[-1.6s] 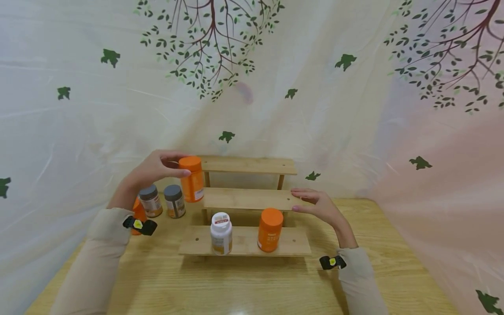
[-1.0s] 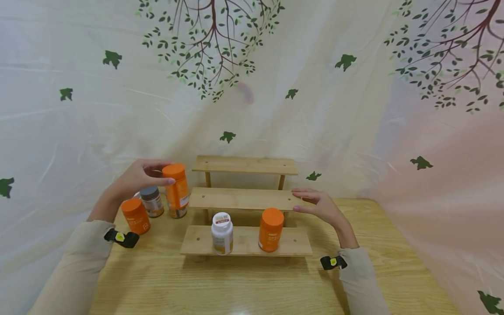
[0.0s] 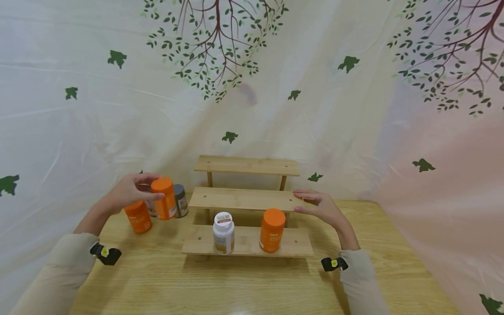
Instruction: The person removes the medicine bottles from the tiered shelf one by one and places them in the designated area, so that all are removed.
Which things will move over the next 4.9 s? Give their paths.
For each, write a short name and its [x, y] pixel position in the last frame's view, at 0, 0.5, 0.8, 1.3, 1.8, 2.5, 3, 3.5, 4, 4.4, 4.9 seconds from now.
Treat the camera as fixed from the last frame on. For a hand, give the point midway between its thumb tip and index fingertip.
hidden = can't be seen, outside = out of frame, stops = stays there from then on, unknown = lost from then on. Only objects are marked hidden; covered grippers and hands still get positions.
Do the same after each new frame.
orange medicine bottle: [164, 199] [163, 207] [165, 211] [171, 215] [168, 215] [162, 216] stops
left hand: [165, 188] [164, 199] [166, 202] [172, 205] [170, 206] [165, 209] [164, 210] [163, 209] [164, 207] [165, 205] [167, 201]

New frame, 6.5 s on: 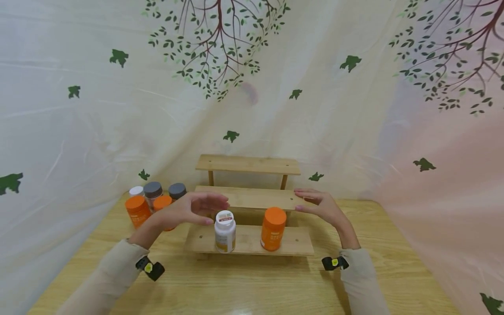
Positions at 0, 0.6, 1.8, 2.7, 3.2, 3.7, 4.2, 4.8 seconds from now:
white medicine bottle with printed cap: [225, 232] [225, 232] [224, 231] [199, 219] [182, 215] [170, 217] [174, 216] [179, 218]
left hand: [221, 211] [226, 220] [225, 221] [200, 210] [182, 207] [171, 209] [174, 208] [179, 210]

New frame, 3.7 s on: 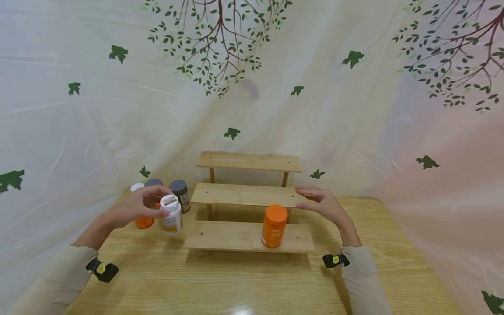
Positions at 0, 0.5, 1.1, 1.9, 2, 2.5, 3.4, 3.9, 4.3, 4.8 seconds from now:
white medicine bottle with printed cap: [171, 214] [175, 213] [180, 215] [175, 225] stops
left hand: [172, 207] [175, 205] [180, 208] [177, 215] [176, 216] [173, 216] [171, 215] [170, 207] [178, 201] [203, 195]

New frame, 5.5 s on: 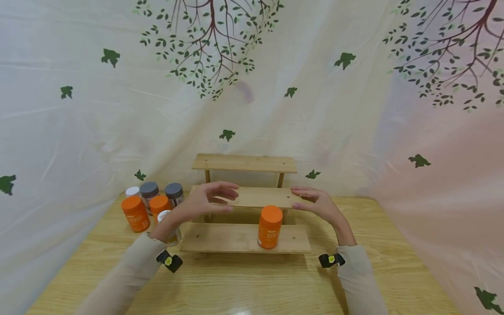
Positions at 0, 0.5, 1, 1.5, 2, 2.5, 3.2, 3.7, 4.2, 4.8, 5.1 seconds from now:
orange medicine bottle: [270, 227] [270, 227] [270, 227] [270, 227] [270, 227] [270, 227] [264, 228] [247, 221] [215, 209] [183, 209] [170, 210]
left hand: [236, 199] [258, 208] [268, 214] [272, 219] [272, 220] [271, 220] [264, 220] [248, 214] [215, 201] [182, 199] [169, 201]

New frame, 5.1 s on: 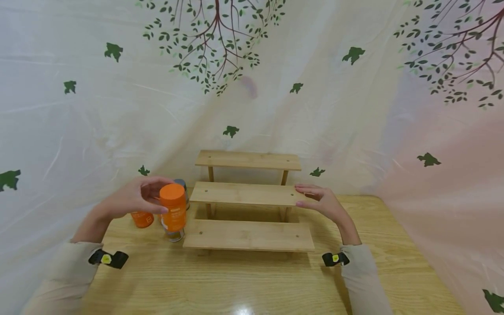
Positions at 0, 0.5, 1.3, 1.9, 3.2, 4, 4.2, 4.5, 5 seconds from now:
orange medicine bottle: [173, 207] [154, 210] [141, 215] [145, 223] [148, 227] stops
left hand: [173, 198] [154, 201] [141, 207] [144, 215] [149, 221] stops

